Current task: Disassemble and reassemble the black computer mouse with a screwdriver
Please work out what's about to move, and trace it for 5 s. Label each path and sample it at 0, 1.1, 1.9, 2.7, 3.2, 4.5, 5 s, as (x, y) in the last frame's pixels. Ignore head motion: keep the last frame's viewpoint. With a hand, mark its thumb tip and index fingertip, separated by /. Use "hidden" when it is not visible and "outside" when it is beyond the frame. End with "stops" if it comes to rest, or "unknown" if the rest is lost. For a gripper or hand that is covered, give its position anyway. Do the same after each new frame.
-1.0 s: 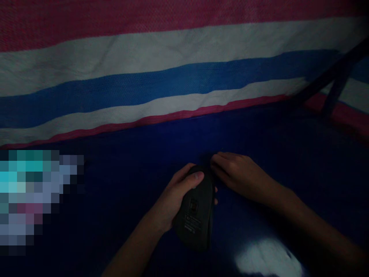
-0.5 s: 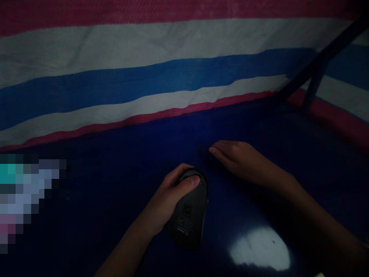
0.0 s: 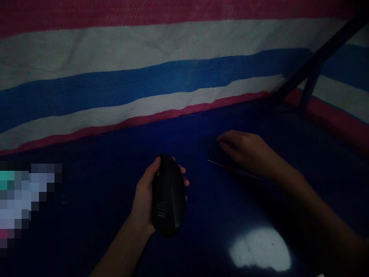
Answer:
black computer mouse: (168, 195) (174, 202) (175, 200) (186, 216) stops
left hand: (162, 156)/(174, 161) (175, 160)/(183, 166) (176, 161)/(184, 168) (188, 175)/(195, 173) (188, 176)/(195, 175) (188, 175)/(195, 174) (189, 177)/(196, 172)
right hand: (220, 145)/(215, 145) (222, 151)/(214, 155) (223, 151)/(216, 156) (195, 178)/(187, 185) (194, 181)/(190, 185) (195, 175)/(190, 177) (195, 176)/(190, 177)

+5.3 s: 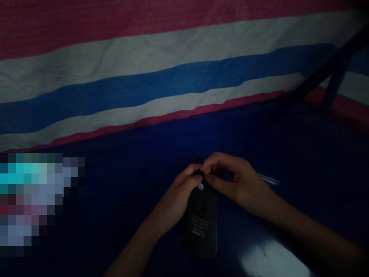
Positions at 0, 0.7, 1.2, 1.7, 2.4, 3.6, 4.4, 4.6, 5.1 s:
black computer mouse: (199, 214) (199, 216) (197, 223) (198, 214) (199, 215) (199, 220) (202, 225) stops
screwdriver with translucent purple handle: (262, 177) (262, 177) (245, 167) (232, 159) (234, 166) (240, 163) (216, 162) (219, 168) (236, 171)
left hand: (201, 176)/(207, 173) (201, 178)/(208, 174) (207, 177)/(209, 179) (201, 173)/(206, 170) (201, 168)/(205, 169) (204, 174)/(212, 177) (207, 180)/(211, 178) (209, 181)/(212, 181) (210, 182)/(212, 184)
right hand: (207, 175)/(203, 175) (208, 179)/(203, 172) (220, 178)/(214, 169) (235, 169)/(228, 171) (245, 168)/(239, 159) (236, 161)/(249, 129) (208, 176)/(205, 168) (208, 178)/(203, 173) (202, 177)/(215, 184)

